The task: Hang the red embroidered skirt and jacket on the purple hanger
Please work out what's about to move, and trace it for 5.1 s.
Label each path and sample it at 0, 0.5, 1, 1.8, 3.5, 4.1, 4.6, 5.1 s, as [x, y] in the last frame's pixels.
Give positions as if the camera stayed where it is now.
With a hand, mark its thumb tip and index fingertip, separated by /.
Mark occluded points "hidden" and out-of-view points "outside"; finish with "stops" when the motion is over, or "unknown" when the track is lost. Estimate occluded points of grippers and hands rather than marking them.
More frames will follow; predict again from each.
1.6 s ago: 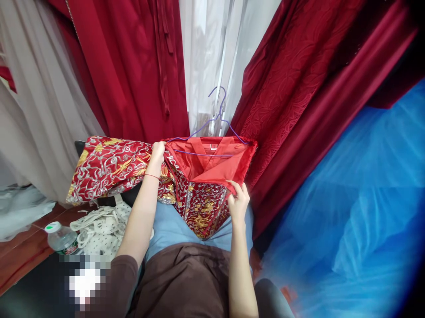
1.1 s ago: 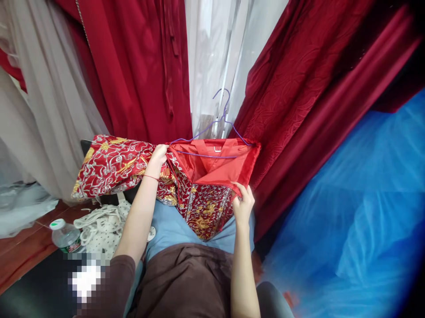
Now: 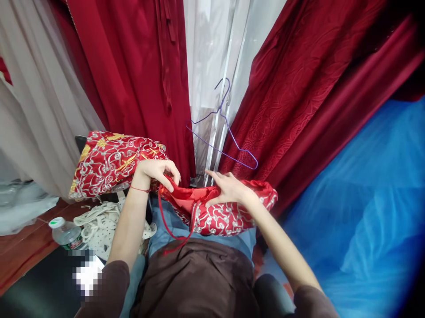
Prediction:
red embroidered skirt: [218, 212] [215, 187] [213, 179] [183, 153] [130, 173] [138, 170] [140, 154] [127, 171]
red embroidered jacket: [113, 163] [113, 163] [113, 163] [113, 163] [90, 130] [88, 127] [79, 136] [83, 136]
left hand: [174, 194]/[177, 189] [202, 153]/[197, 154] [226, 145]/[221, 134] unknown
right hand: [207, 204]/[206, 181] [228, 147]/[231, 156] unknown

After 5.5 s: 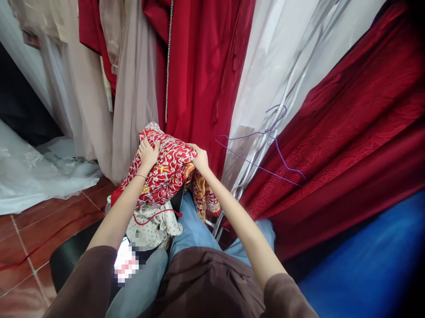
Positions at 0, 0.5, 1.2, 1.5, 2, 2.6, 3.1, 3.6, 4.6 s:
red embroidered skirt: [176, 170] [173, 167] [183, 154] [223, 166] [243, 199] [235, 209] [230, 210] [238, 202] [263, 237]
red embroidered jacket: [151, 134] [152, 135] [164, 161] stops
left hand: [157, 141]/[144, 136] [157, 143]/[146, 136] [145, 118]/[155, 123] [216, 190]/[215, 150] [219, 170]/[221, 174] [237, 173]/[238, 174] [229, 165]/[230, 161] [234, 169]/[219, 154] [251, 170]/[246, 173]
right hand: [188, 151]/[184, 143] [154, 171]/[146, 168] [207, 112]/[207, 113] [249, 117]/[247, 124] [275, 170]/[271, 166] [238, 217]/[233, 215] [253, 206]/[254, 209] [283, 198]/[283, 189] [306, 188]/[302, 184]

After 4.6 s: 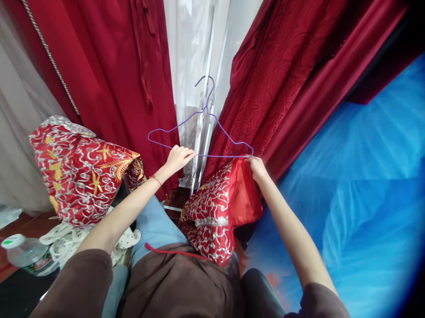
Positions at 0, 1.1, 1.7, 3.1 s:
red embroidered skirt: [218, 212] [221, 197] [212, 199] [191, 192]
purple wire hanger: [203, 124] [200, 123] [194, 122] [194, 120]
left hand: [195, 154]/[193, 157] [202, 157]/[196, 161] [192, 152]/[190, 156] [161, 182]/[157, 183]
right hand: [245, 158]/[241, 155] [240, 131]/[235, 134] [218, 138]/[217, 136] [218, 141]/[219, 136]

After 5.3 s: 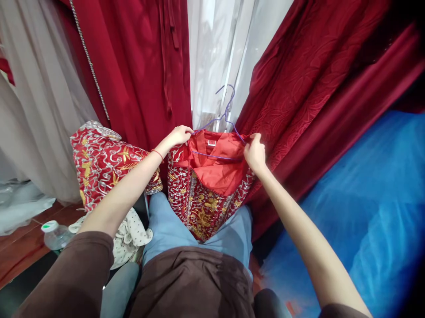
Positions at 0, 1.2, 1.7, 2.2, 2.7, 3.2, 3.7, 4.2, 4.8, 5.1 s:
red embroidered skirt: [207, 184] [206, 189] [205, 191] [204, 190] [201, 193] [209, 185] [210, 182] [211, 186] stops
purple wire hanger: [221, 128] [223, 125] [222, 127] [219, 127] [225, 121] [224, 125] stops
left hand: [187, 135]/[193, 134] [192, 137]/[193, 141] [194, 135]/[192, 140] [188, 134]/[191, 142] [197, 139]/[192, 144] [199, 139]/[192, 144] [193, 132]/[191, 142] [192, 140]/[189, 142] [205, 148]/[202, 136] [206, 143]/[203, 143]
right hand: [252, 144]/[253, 134] [202, 159]/[193, 158] [190, 158]/[186, 154] [210, 107]/[211, 111] [193, 118]/[190, 118] [201, 185]/[201, 188] [205, 177]/[211, 177] [202, 164]/[199, 164] [199, 166]/[198, 161] [198, 166]/[198, 162]

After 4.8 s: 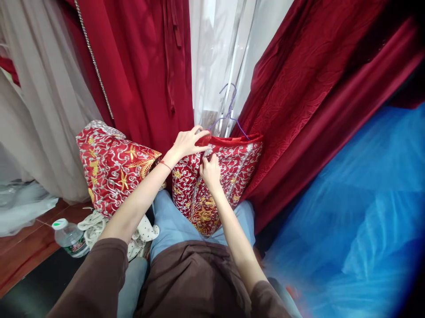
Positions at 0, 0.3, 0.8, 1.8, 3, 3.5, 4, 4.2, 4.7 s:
right hand: [203, 163]/[202, 159] [203, 163]/[201, 159] [194, 178]/[194, 182] [194, 177]/[196, 181] [199, 177]/[198, 178] unknown

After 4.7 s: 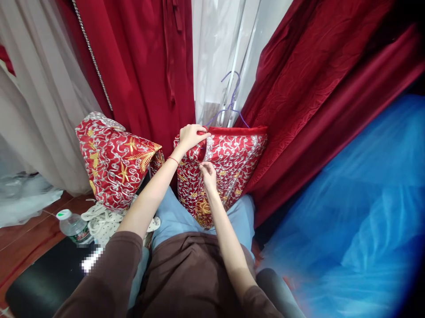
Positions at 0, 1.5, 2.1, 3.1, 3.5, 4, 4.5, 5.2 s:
left hand: [210, 133]/[208, 133] [201, 170]/[200, 173] [199, 129]/[197, 122] [187, 125]/[188, 122] [186, 119]/[187, 119] [204, 123]/[200, 127] [211, 177]/[217, 176] [206, 186]/[205, 189]
right hand: [201, 166]/[201, 165] [203, 135]/[202, 138] [205, 131]/[203, 121] [260, 138]/[253, 137] [259, 133]/[252, 134] [225, 147]/[220, 141] [226, 174]/[224, 173] [208, 172]/[204, 175]

